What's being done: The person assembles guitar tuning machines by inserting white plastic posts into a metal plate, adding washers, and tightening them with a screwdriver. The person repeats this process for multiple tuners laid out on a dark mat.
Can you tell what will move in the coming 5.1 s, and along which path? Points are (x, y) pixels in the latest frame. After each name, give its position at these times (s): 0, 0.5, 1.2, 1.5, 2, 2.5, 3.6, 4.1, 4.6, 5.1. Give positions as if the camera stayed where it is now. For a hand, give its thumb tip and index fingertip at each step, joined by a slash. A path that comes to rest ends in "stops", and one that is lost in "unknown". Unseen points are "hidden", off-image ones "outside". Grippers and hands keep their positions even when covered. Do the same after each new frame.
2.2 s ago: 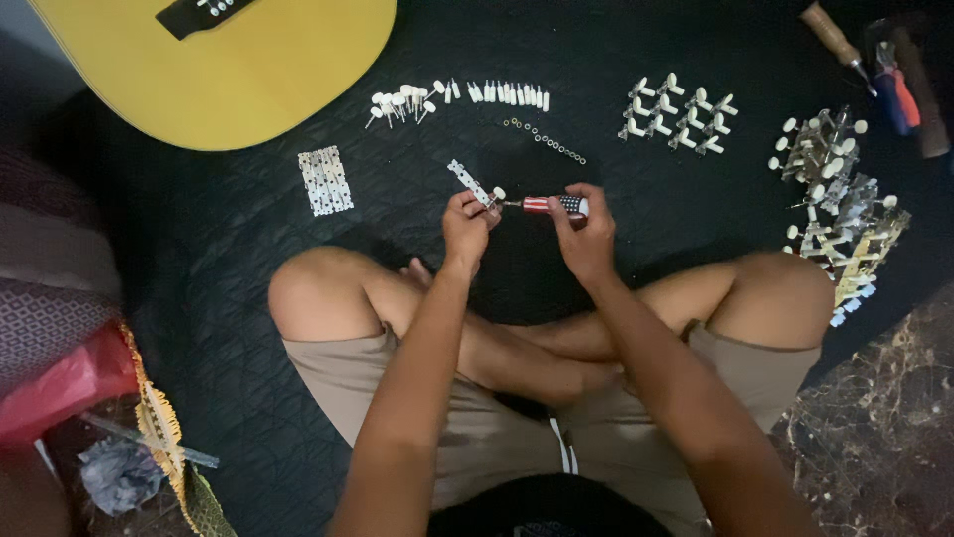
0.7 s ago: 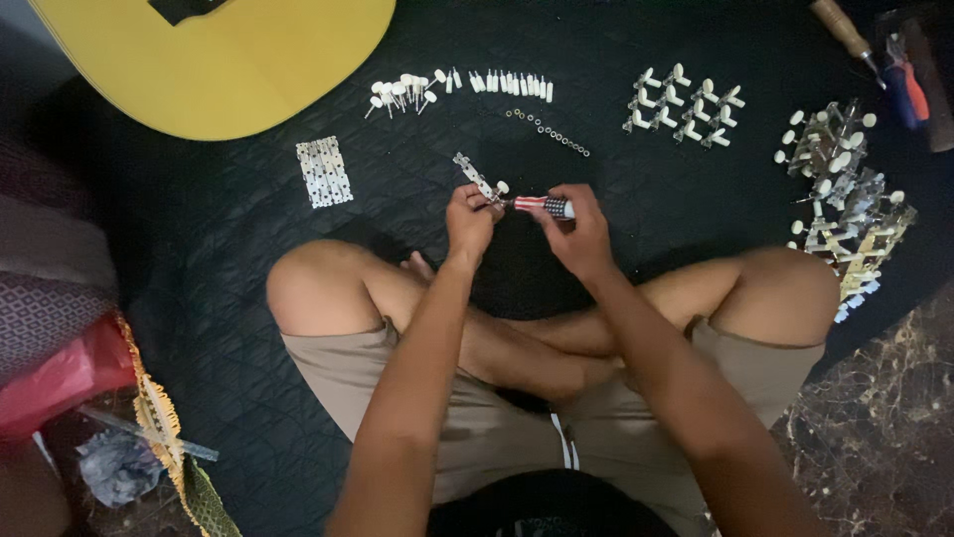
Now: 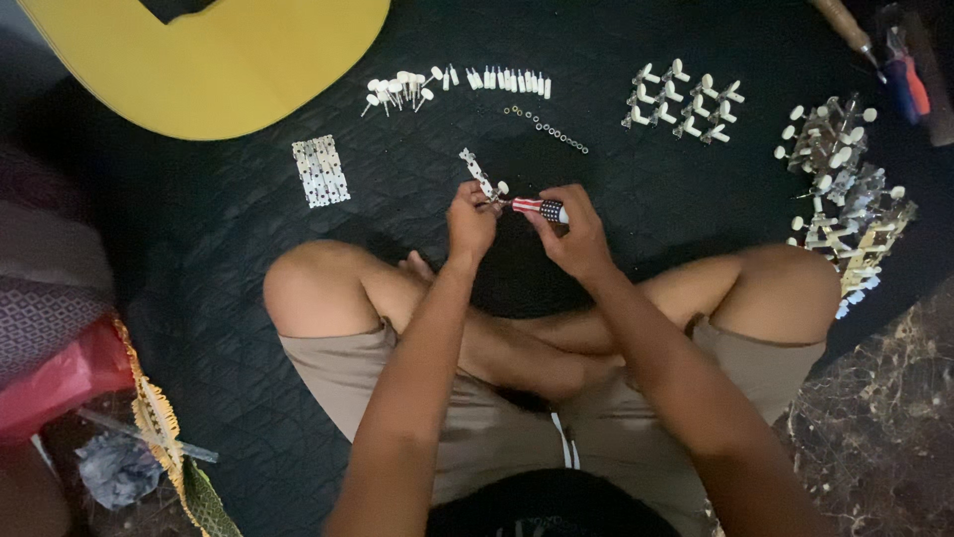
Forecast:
right hand: (531, 214)/(542, 194) (528, 216)/(538, 201) (530, 220)/(535, 208) (530, 218)/(537, 206) (547, 200)/(559, 184) (540, 213)/(542, 190) (539, 215)/(547, 183) (536, 212)/(545, 181) (539, 217)/(548, 181) (539, 211)/(539, 191)

